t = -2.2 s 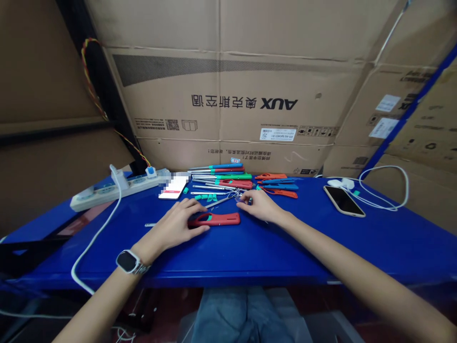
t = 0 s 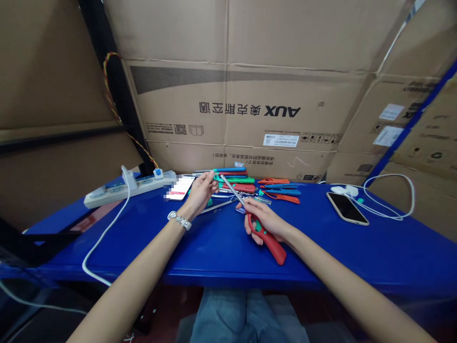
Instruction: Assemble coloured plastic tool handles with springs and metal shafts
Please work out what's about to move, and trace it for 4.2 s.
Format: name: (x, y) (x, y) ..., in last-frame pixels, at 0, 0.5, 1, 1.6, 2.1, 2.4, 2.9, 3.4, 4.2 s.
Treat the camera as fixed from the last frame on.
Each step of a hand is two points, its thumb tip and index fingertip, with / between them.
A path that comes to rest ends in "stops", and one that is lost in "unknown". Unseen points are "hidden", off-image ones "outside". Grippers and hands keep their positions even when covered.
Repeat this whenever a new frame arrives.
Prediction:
red long-necked lighter: (258, 228) (259, 231) (256, 233) (253, 235) (251, 228) (240, 225) (240, 235) (243, 222) (245, 198)
left hand: (217, 171)/(215, 179) (220, 171)/(221, 179) (223, 174)/(224, 177) (224, 175)/(217, 186) (220, 174)/(216, 181) (220, 162)/(218, 174) (237, 165)/(230, 179) (244, 171)/(242, 182) (253, 211)/(248, 198)
right hand: (242, 204)/(236, 206) (238, 207)/(237, 212) (236, 205)/(236, 211) (233, 207)/(237, 215) (229, 202)/(231, 210) (223, 194)/(224, 203) (227, 194)/(231, 208) (239, 187)/(237, 197) (256, 174)/(250, 180)

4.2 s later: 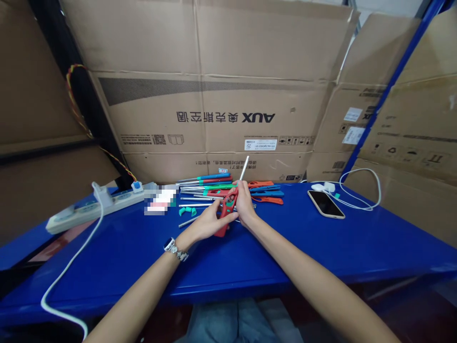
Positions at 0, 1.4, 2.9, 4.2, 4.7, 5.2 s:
red long-necked lighter: (228, 205) (218, 199) (215, 212) (229, 194) (220, 188) (222, 191)
small green plastic collar: hidden (230, 190) (227, 191) (219, 179) (209, 185) (205, 192)
left hand: (237, 217)/(232, 204) (219, 205)/(216, 199) (218, 201)/(214, 223) (202, 190)/(205, 186) (204, 186)/(207, 186) (198, 185)/(204, 186)
right hand: (238, 180)/(233, 186) (228, 180)/(237, 193) (220, 189)/(228, 196) (222, 182)/(226, 187) (228, 188)/(228, 194) (230, 185)/(227, 182)

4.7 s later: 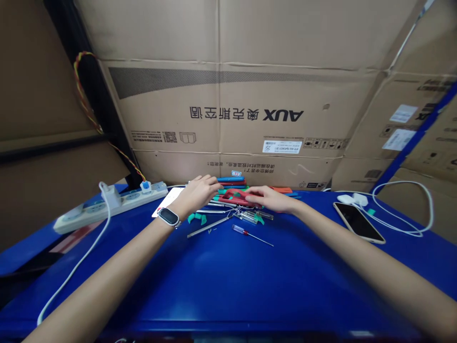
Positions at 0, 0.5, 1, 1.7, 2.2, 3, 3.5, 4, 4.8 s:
blue plastic handle half-shell: hidden hidden hidden hidden (281, 185) (228, 247) stops
blue plastic handle half-shell: hidden hidden hidden hidden (282, 182) (223, 237) (225, 220) (228, 223) (235, 209)
left hand: (217, 191)/(219, 191) (210, 188)/(216, 189) (242, 192)/(245, 193) (274, 197)/(272, 192) (269, 183)/(269, 183) (223, 248)/(222, 235) (202, 217)/(205, 214) (205, 220)/(210, 217) (215, 212)/(214, 202)
right hand: (244, 197)/(243, 203) (244, 190)/(241, 187) (277, 194)/(266, 192) (296, 197)/(288, 191) (287, 189)/(282, 182) (236, 240)/(232, 238) (239, 240)/(246, 231) (241, 238)/(245, 218) (239, 216)/(236, 205)

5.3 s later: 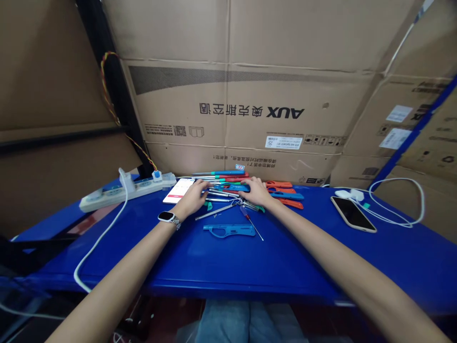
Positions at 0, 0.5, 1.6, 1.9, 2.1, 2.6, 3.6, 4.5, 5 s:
metal shaft with wired lighter mechanism: hidden (219, 199) (235, 199) (238, 200) (237, 197) (235, 196) (224, 215) (227, 222) (231, 221)
left hand: (208, 190)/(213, 188) (209, 206)/(215, 206) (222, 212)/(218, 211) (229, 204)/(226, 205) (224, 196)/(225, 198) (226, 198)/(226, 197) (215, 216)/(215, 219) (221, 228)/(222, 224) (225, 230)/(231, 228)
right hand: (239, 193)/(241, 185) (229, 214)/(229, 214) (245, 205)/(244, 203) (249, 207)/(248, 204) (248, 205)/(250, 205) (246, 195)/(245, 196) (234, 223)/(235, 226) (234, 227)/(237, 231) (233, 226)/(236, 231)

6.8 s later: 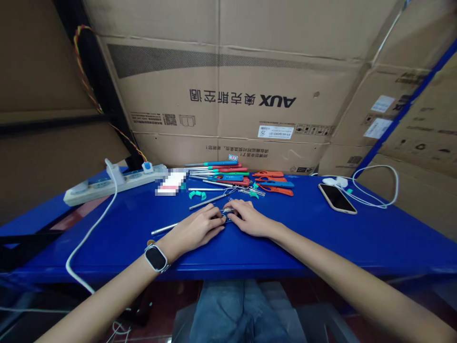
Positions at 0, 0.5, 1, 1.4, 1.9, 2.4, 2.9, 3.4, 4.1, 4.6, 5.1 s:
blue plastic handle half-shell: (227, 218) (230, 218) (232, 217) (233, 219) (233, 220) (236, 219) (237, 217) (222, 219) stops
metal shaft with wired lighter mechanism: (224, 212) (225, 213) (226, 211) (226, 214) (228, 217) (231, 216) (228, 214) (219, 214) (211, 214) stops
left hand: (224, 229)/(226, 228) (223, 223)/(227, 218) (229, 212)/(224, 215) (229, 226)/(229, 214) (229, 226)/(229, 217) (228, 224)/(233, 222) (228, 223)/(232, 219) (216, 210)/(218, 204) (205, 215)/(213, 214) (208, 216)/(212, 221) (207, 215)/(216, 215)
right hand: (227, 216)/(224, 212) (232, 209)/(230, 212) (236, 214)/(234, 211) (240, 218)/(239, 216) (243, 217)/(237, 215) (242, 217)/(236, 217) (237, 203)/(233, 201) (229, 190)/(226, 192) (218, 215)/(214, 216) stops

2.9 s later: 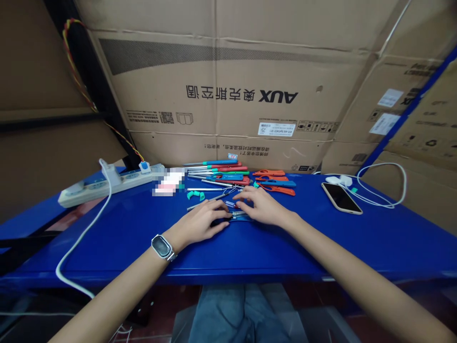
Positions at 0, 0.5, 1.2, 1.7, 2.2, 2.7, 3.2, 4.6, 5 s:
blue plastic handle half-shell: (238, 217) (222, 220) stops
metal shaft with wired lighter mechanism: (228, 214) (219, 214) (211, 215) stops
left hand: (228, 224)/(233, 220) (216, 210)/(218, 204) (204, 216)/(212, 214) (207, 216)/(211, 222) (206, 216)/(216, 216) (208, 219)/(213, 220) (209, 217)/(214, 212) (188, 186)/(194, 188) (204, 193)/(205, 194)
right hand: (238, 203)/(233, 201) (229, 190)/(226, 192) (217, 216)/(213, 217) (218, 215)/(213, 218) (218, 215)/(213, 217) (219, 215)/(214, 217) (229, 191)/(223, 190) (244, 188)/(239, 189) (256, 187)/(244, 186)

